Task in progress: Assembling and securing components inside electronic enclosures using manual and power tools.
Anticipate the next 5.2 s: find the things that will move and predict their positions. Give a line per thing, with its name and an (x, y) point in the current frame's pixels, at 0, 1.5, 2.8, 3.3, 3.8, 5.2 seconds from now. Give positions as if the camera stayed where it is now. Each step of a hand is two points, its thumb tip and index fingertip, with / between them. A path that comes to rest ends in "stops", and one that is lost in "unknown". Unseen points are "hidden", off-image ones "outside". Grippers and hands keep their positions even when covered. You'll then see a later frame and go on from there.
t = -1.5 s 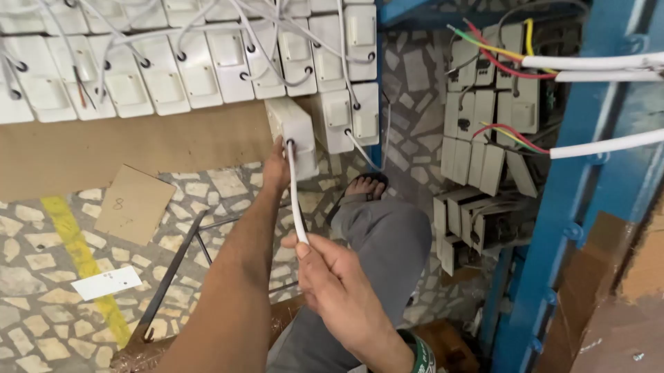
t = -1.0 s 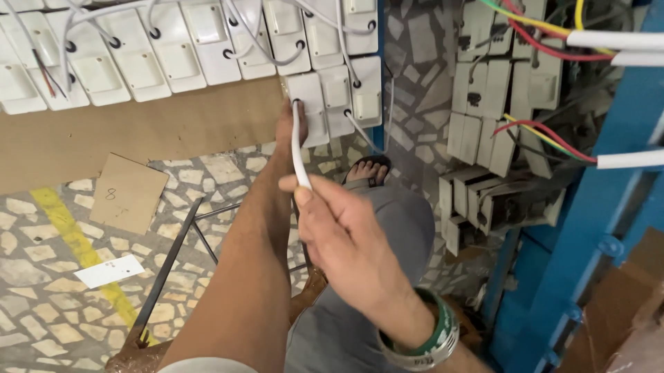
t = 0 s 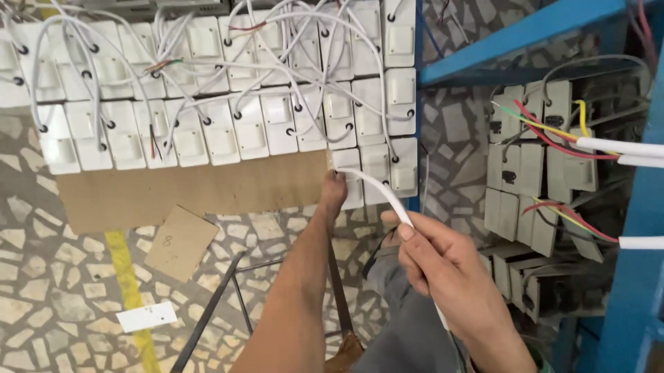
white metal enclosure with cable: (347, 177) (354, 180) (343, 152) (353, 162) (341, 167) (341, 167)
left hand: (340, 175)/(343, 177) (344, 109)/(340, 89) (351, 175)/(323, 173) (372, 174)/(342, 163) (349, 179)/(336, 175) outside
right hand: (405, 232)/(381, 219) (351, 149)/(345, 133) unknown

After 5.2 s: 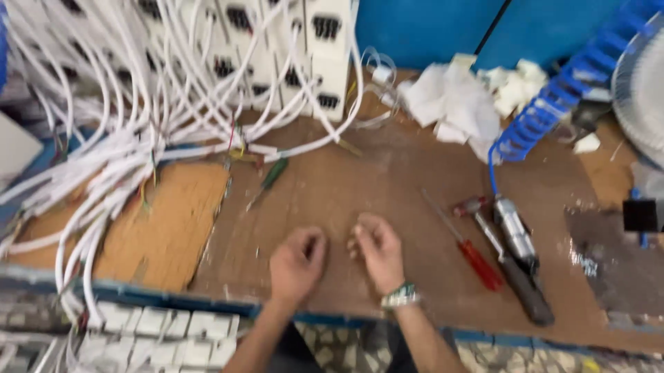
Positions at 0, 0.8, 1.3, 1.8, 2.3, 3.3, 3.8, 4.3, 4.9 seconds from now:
white metal enclosure with cable: (15, 150) (15, 150) (15, 150) (15, 150) (15, 150) outside outside (229, 215) (370, 246)
left hand: (319, 246)/(319, 237) (278, 253)/(275, 251) (285, 256)/(284, 253) (283, 257)/(280, 253) (277, 258)/(276, 256) outside outside (187, 295)/(144, 219) (354, 290)/(333, 235)
right hand: (352, 233)/(354, 224) (348, 233)/(355, 225) (327, 253)/(338, 219) (322, 255)/(337, 218) (319, 258)/(332, 221) (326, 258)/(334, 236) (328, 260)/(333, 235) (354, 265)/(370, 230) (426, 278)/(452, 242)

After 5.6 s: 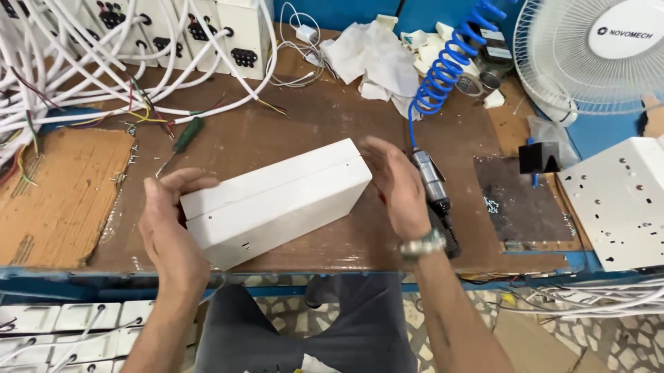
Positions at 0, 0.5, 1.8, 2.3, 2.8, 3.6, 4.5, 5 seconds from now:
white metal enclosure with cable: (277, 204) (286, 187) (248, 185) (284, 181) (278, 188) (241, 207) (250, 201) (253, 203)
red-tipped mallet with black grip: (446, 236) (446, 236) (446, 236) (446, 236) (446, 236) (393, 131) (25, 130) (44, 165)
left hand: (146, 184)/(201, 173) (156, 160)/(212, 167) (141, 130)/(211, 147) (293, 209)/(249, 164) (344, 205)/(284, 174) (335, 201)/(284, 171) (342, 198)/(297, 170) (343, 200)/(297, 169)
right hand: (393, 150)/(366, 140) (368, 116)/(325, 134) (380, 151)/(347, 148) (388, 155)/(352, 154) (393, 163)/(368, 159) (441, 162)/(451, 136) (211, 63)/(143, 67) (186, 92)/(139, 99)

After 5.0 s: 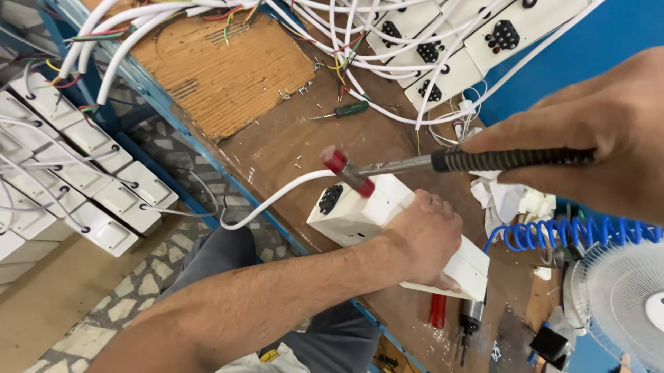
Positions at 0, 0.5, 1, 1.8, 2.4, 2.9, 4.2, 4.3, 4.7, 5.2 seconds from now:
white metal enclosure with cable: (396, 234) (429, 245) (436, 253) (446, 255) (436, 245) (466, 269) (440, 254) (437, 253) (429, 254) (429, 254)
red-tipped mallet with black grip: (441, 161) (567, 139) (483, 281) (477, 292) (477, 292) (477, 292) (477, 292) (477, 292) (459, 276) outside
green-handled screwdriver: (345, 111) (345, 111) (345, 111) (345, 111) (361, 110) (374, 109) (549, 273) (551, 271) (545, 274) (540, 278)
left hand: (452, 288)/(432, 231) (454, 292)/(439, 235) (458, 295)/(430, 226) (467, 278)/(453, 229) (447, 142)/(442, 138) (360, 117)/(361, 107) (559, 290)/(531, 300) (565, 293)/(532, 298) (560, 296)/(528, 293) (549, 301)/(527, 298)
right hand: (514, 168)/(483, 143) (607, 203)/(631, 147) (475, 304)/(479, 305) (486, 259)/(475, 244) (485, 258)/(474, 240) (519, 284)/(484, 256) (504, 286)/(467, 270) (507, 278)/(474, 264) (451, 283)/(462, 278) outside

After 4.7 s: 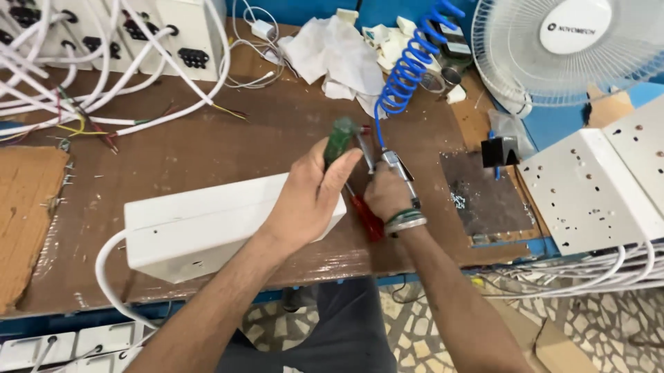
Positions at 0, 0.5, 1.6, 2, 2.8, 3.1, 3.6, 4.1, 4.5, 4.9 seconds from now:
white metal enclosure with cable: (228, 226) (228, 226) (228, 226) (228, 226) (245, 217) (249, 212) (257, 214) (253, 218) stops
red-tipped mallet with black grip: (373, 172) (497, 140) (506, 113) (397, 182) (375, 209) (375, 209) (375, 209) (375, 209) (380, 194) (409, 63)
green-handled screwdriver: (337, 145) (337, 152) (336, 143) (227, 88) (78, 191) (34, 181) (70, 178) (109, 184) (120, 176) (126, 174)
left hand: (356, 155)/(347, 172) (353, 167)/(349, 176) (353, 163)/(345, 168) (256, 118)/(264, 118) (103, 188)/(132, 200) (72, 180)/(104, 192) (117, 150)/(141, 200) (157, 169)/(162, 191) (164, 165)/(173, 195) (161, 166)/(147, 206)
right hand: (374, 182)/(380, 170) (487, 154)/(498, 150) (466, 134)/(479, 163) (394, 204)/(404, 202) (161, 275)/(169, 195) (163, 272)/(171, 193) (160, 268)/(187, 208) (164, 263)/(191, 203) (382, 210)/(392, 201) (414, 90)/(379, 101)

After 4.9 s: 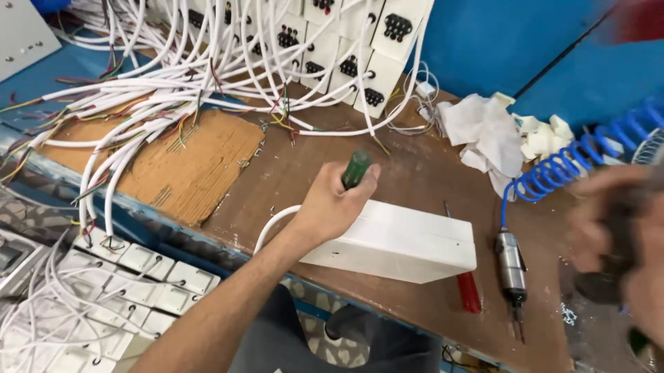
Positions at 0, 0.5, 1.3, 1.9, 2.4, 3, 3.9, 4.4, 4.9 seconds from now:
white metal enclosure with cable: (389, 241) (389, 241) (389, 241) (383, 233) (389, 235) (381, 230) stops
red-tipped mallet with black grip: (628, 176) (482, 170) (552, 183) (494, 250) stops
green-handled screwdriver: (355, 172) (357, 168) (362, 174) (259, 131) (250, 170) (249, 175) (249, 175) hidden hidden
silver pneumatic screwdriver with blue coiled hose: (510, 267) (510, 267) (510, 267) (510, 267) (510, 267) (510, 267) (507, 260) (613, 302) (622, 329)
left hand: (375, 175)/(354, 199) (375, 180)/(362, 202) (380, 179)/(361, 202) (276, 139)/(264, 151) (261, 189)/(259, 190) (273, 214)/(273, 209) (304, 216)/(309, 200) unknown
right hand: (615, 197)/(569, 192) (508, 193)/(518, 215) (545, 202)/(542, 244) (376, 254)/(402, 189) (375, 259)/(392, 205) (417, 245)/(432, 194) (496, 260)/(519, 264) (599, 305)/(592, 267) (595, 309)/(587, 286)

